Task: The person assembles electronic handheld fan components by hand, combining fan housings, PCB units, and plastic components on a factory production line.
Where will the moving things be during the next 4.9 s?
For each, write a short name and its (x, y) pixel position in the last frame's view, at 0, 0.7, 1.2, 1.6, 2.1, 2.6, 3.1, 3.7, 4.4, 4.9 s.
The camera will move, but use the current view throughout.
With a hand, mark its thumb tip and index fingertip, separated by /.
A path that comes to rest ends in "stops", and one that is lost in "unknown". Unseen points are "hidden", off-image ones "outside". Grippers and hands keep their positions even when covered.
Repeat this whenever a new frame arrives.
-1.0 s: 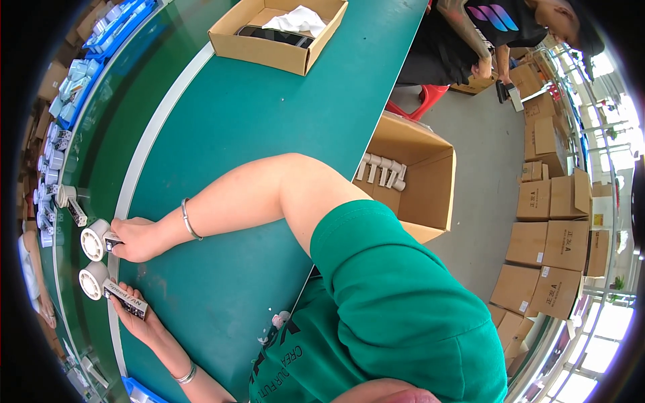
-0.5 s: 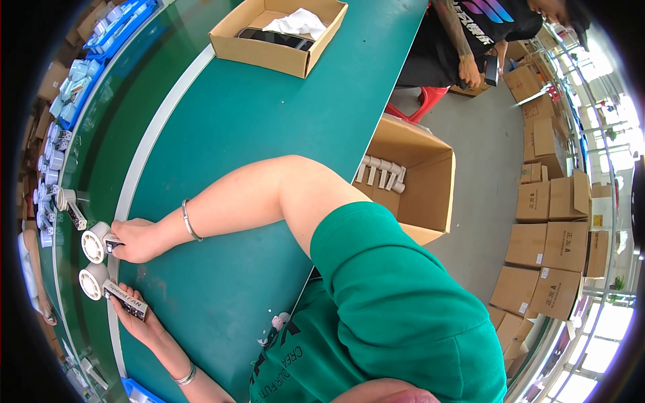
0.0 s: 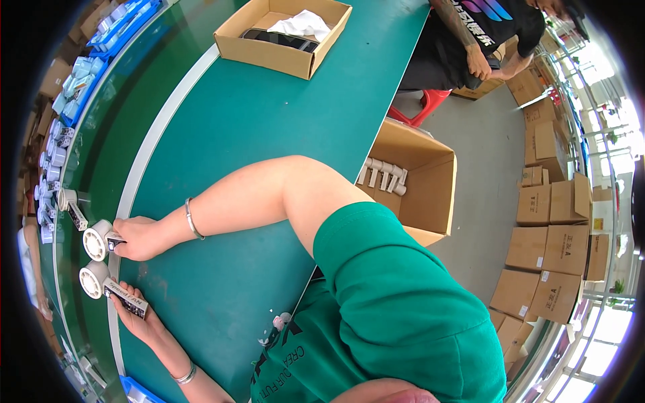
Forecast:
white handheld fan with exposed circuit board: (110, 242) (111, 242) (111, 242) (112, 242) (112, 243) (112, 243) (112, 240) (134, 221) (108, 234) (118, 236)
right hand: (120, 251)/(123, 235) (121, 251)/(123, 235) (121, 252)/(122, 237) (120, 253)/(122, 237) (120, 254)/(122, 239) (120, 253)/(122, 237) (120, 251)/(124, 235) (146, 226)/(155, 219) (108, 250)/(110, 243) (118, 248)/(120, 234)

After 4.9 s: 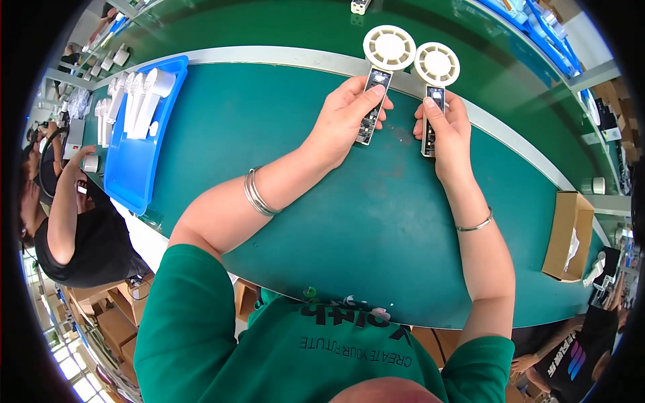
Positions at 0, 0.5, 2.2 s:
white handheld fan with exposed circuit board: (379, 81) (373, 80) (344, 62)
white handheld fan with exposed circuit board: (434, 96) (436, 97) (422, 73)
left hand: (379, 87)/(385, 93) (375, 85)/(380, 89) (339, 67)/(351, 64)
right hand: (426, 98)/(428, 93) (428, 99)/(433, 94) (410, 91)/(422, 86)

